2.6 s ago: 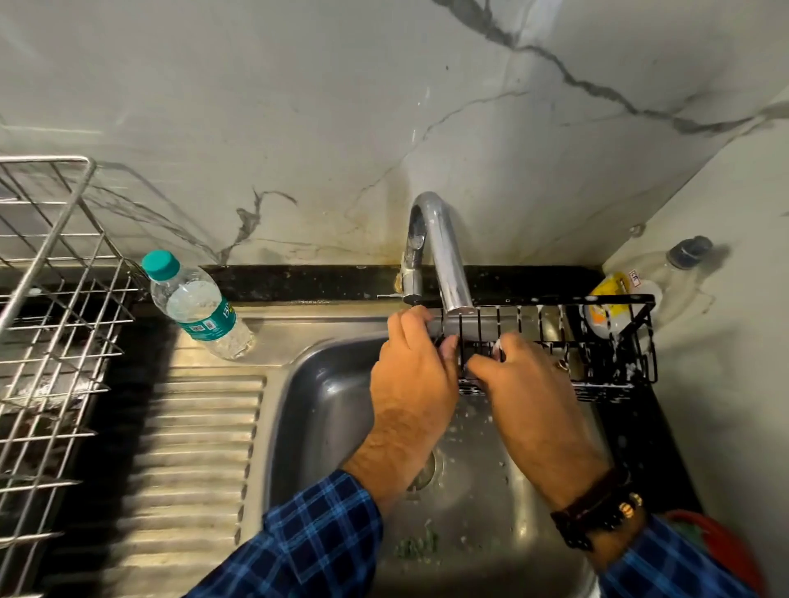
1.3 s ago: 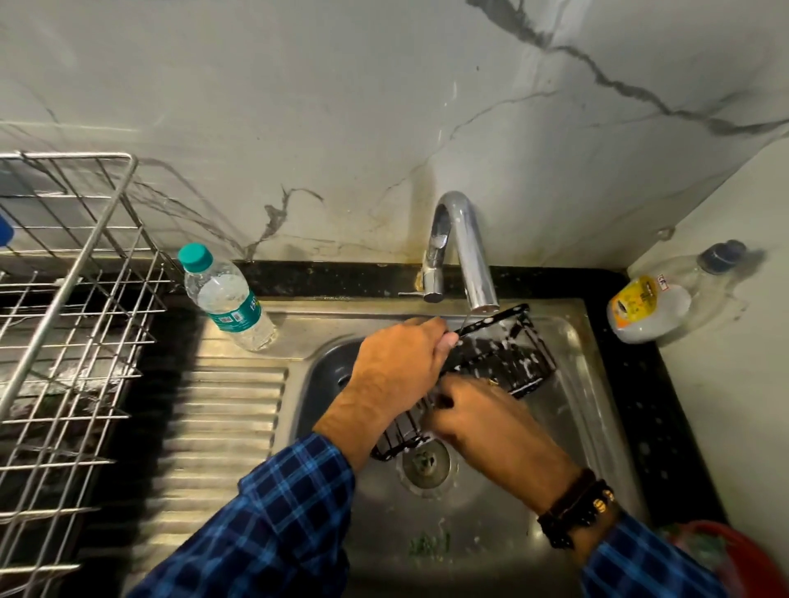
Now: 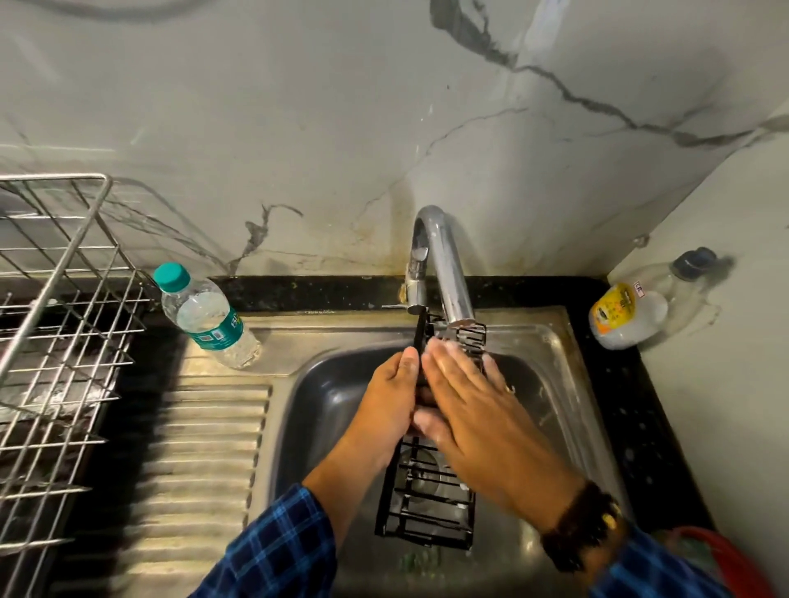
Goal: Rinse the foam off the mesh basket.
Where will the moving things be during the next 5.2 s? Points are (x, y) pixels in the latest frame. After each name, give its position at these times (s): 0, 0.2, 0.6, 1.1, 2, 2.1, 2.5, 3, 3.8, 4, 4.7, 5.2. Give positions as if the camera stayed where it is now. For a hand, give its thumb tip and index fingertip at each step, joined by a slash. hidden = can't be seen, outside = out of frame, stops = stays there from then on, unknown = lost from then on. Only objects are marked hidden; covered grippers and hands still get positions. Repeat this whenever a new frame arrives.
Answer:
black wire mesh basket: (434, 429) (443, 440) (442, 455) (434, 468) (429, 446) (430, 439) (424, 452) (440, 429) (431, 402) (435, 400) (456, 419) (446, 412)
left hand: (417, 348)/(445, 363) (421, 360)/(447, 379) (435, 366)/(465, 372) (436, 358)/(459, 361) (399, 338)/(431, 356) (400, 334)/(434, 351) (396, 332)/(425, 363) (416, 340)/(443, 351) (423, 340)/(458, 370) (428, 338)/(461, 360) (434, 336)/(462, 350) (411, 354)/(440, 364)
right hand: (423, 407)/(424, 348) (442, 394)/(451, 342) (450, 330)/(453, 340) (447, 327)/(450, 354) (466, 347)/(451, 326) (454, 354)/(464, 318) (455, 335)/(438, 346) (455, 347)/(441, 349) (454, 361)/(433, 341) (462, 349)/(438, 335) (489, 332)/(466, 354) (476, 337)/(459, 353)

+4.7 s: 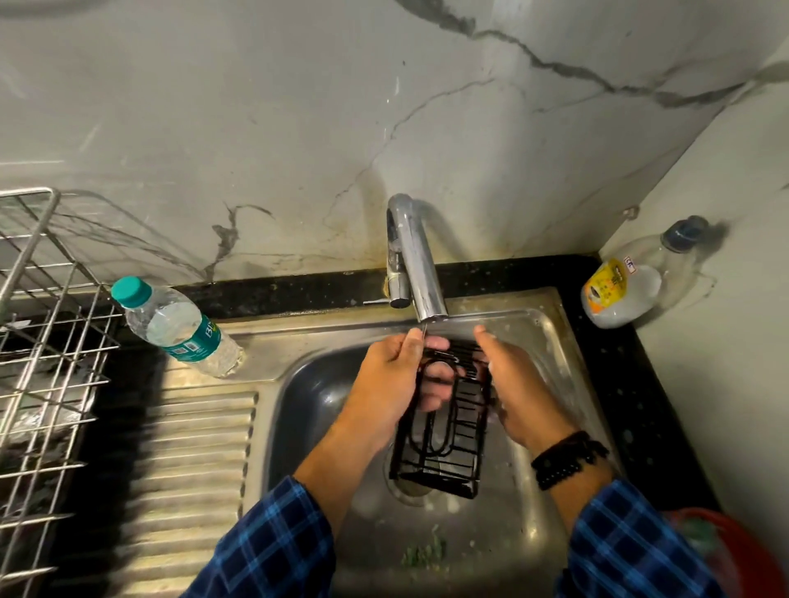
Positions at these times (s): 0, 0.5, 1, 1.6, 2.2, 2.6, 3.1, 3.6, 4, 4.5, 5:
black wire mesh basket: (444, 417) (433, 410) (425, 423) (409, 430) (417, 409) (444, 387) (436, 383) (431, 388) (417, 382) (437, 385) (401, 401)
left hand: (415, 333)/(446, 344) (392, 353)/(423, 361) (393, 326)/(411, 378) (422, 344)/(430, 374) (387, 344)/(394, 373) (464, 324)/(451, 332) (429, 331)/(417, 331) (412, 436)/(446, 374) (413, 396)/(414, 376) (431, 344)/(420, 334) (420, 331)/(405, 358)
right hand: (473, 323)/(453, 348) (461, 329)/(444, 346) (449, 332)/(433, 346) (477, 348)/(461, 370) (457, 347)/(482, 392) (466, 347)/(481, 349) (471, 341)/(470, 356) (466, 363)/(459, 378) (450, 366)/(438, 379) (469, 373)/(461, 378) (484, 339)/(486, 316)

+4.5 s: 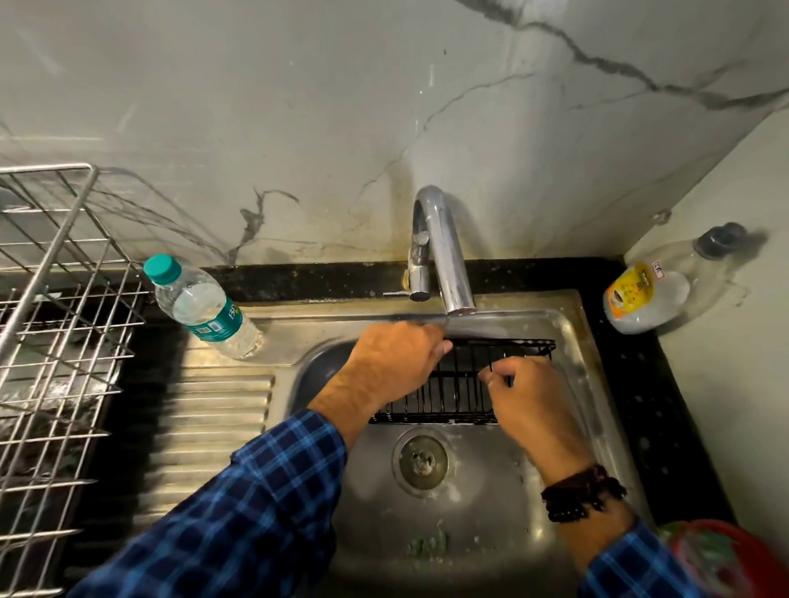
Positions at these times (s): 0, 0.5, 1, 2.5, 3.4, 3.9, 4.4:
black wire mesh basket: (454, 380) (419, 393) (423, 412) (440, 411) (442, 417) (474, 420) (482, 443)
left hand: (451, 339)/(439, 328) (442, 325)/(425, 351) (463, 344)/(462, 360) (403, 293)/(406, 336) (431, 315)/(446, 337) (444, 328)/(465, 341) (435, 323)/(503, 376)
right hand: (487, 370)/(478, 375) (507, 336)/(510, 313) (454, 309)/(448, 306) (490, 319)/(474, 331) (451, 356)/(458, 375) (451, 365)/(447, 319) (465, 323)/(458, 344)

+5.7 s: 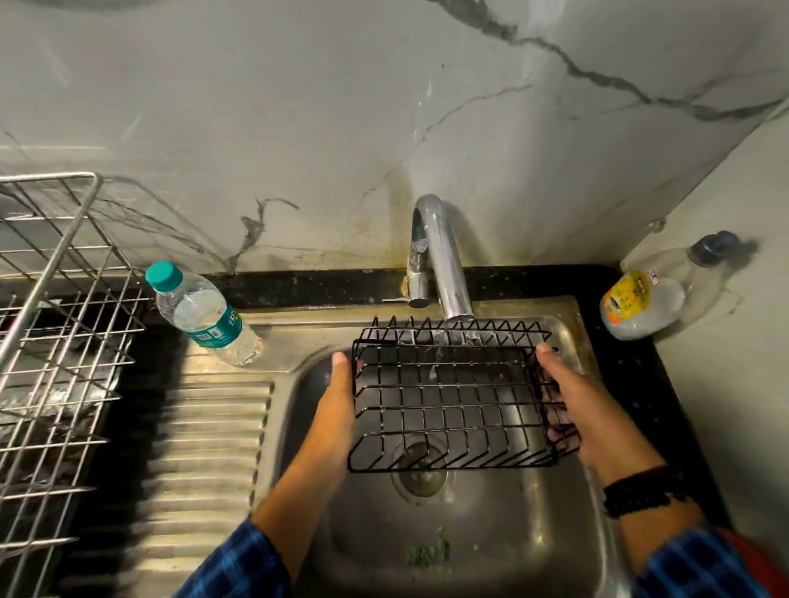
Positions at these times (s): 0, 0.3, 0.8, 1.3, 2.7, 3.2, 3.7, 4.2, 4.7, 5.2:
black wire mesh basket: (459, 397) (465, 412) (458, 419) (460, 418) (465, 414) (477, 411) (448, 409) (412, 388) (431, 395) (464, 392)
left hand: (338, 347)/(360, 362) (381, 368)/(375, 359) (372, 361)/(378, 369) (380, 346)/(395, 386) (391, 349)/(412, 385) (380, 339)/(402, 378) (348, 347)/(372, 383) (312, 329)/(339, 363) (343, 333)/(372, 368) (375, 319)/(402, 356)
right hand: (538, 343)/(534, 356) (537, 358)/(538, 373) (536, 358)/(534, 368) (512, 350)/(537, 342) (410, 391)/(417, 389) (418, 367)/(411, 360) (415, 358)/(431, 359) (436, 354)/(440, 353) (438, 363)/(436, 348) (416, 362)/(414, 349)

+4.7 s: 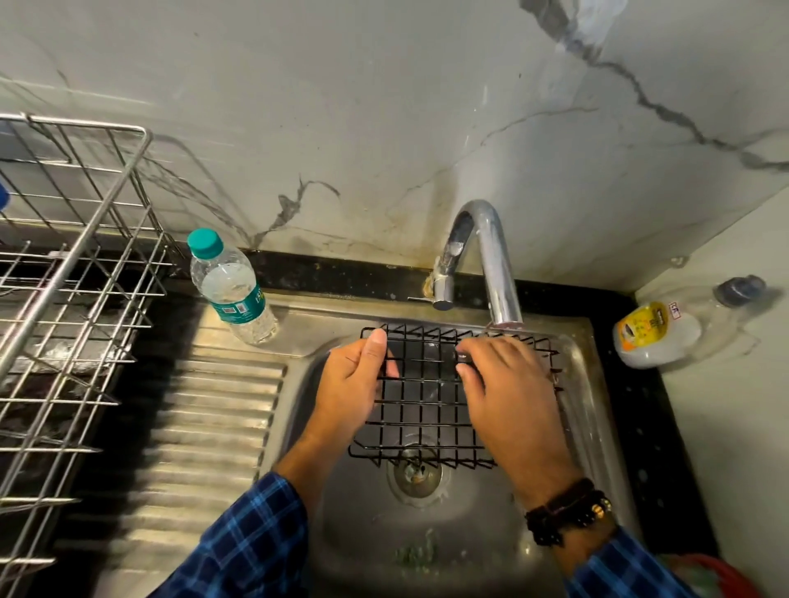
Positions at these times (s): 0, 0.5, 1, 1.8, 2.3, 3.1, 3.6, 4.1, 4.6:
black wire mesh basket: (456, 397) (489, 398) (484, 399) (495, 414) (455, 394) (413, 400) (410, 394) (408, 396) (418, 405)
left hand: (377, 325)/(399, 364) (410, 315)/(428, 355) (401, 323)/(420, 364) (420, 336)/(439, 371) (367, 328)/(392, 359) (322, 323)/(335, 366) (321, 328)/(340, 373) (344, 342)/(354, 381) (343, 336)/(360, 377)
right hand: (465, 366)/(463, 351) (446, 362)/(441, 350) (473, 365)/(492, 356) (452, 382)/(459, 378) (493, 367)/(497, 367) (450, 345)/(462, 368) (413, 366)/(443, 309) (453, 375)/(432, 349) (468, 359)/(465, 347)

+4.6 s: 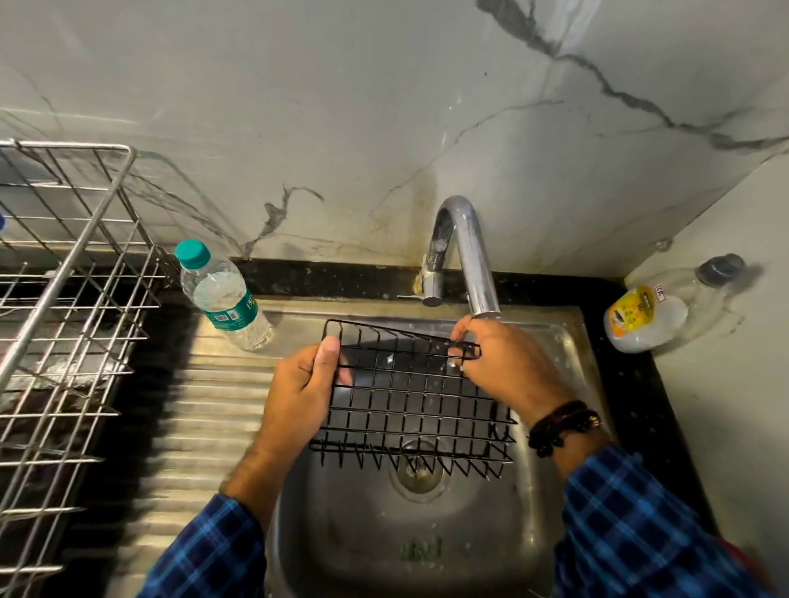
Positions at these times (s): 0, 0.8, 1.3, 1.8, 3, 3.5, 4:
black wire mesh basket: (409, 399) (418, 393) (437, 399) (422, 398) (496, 367) (480, 385) (416, 407)
left hand: (331, 335)/(350, 375) (343, 318)/(346, 338) (348, 360)/(349, 381) (359, 349)/(365, 364) (406, 343)/(443, 390) (404, 406)/(438, 425) (362, 446)/(395, 451)
right hand: (457, 352)/(453, 341) (433, 382)/(463, 330) (427, 398)/(426, 349) (470, 327)/(493, 335) (567, 358)/(586, 361) (538, 361)/(545, 365) (421, 349)/(426, 317)

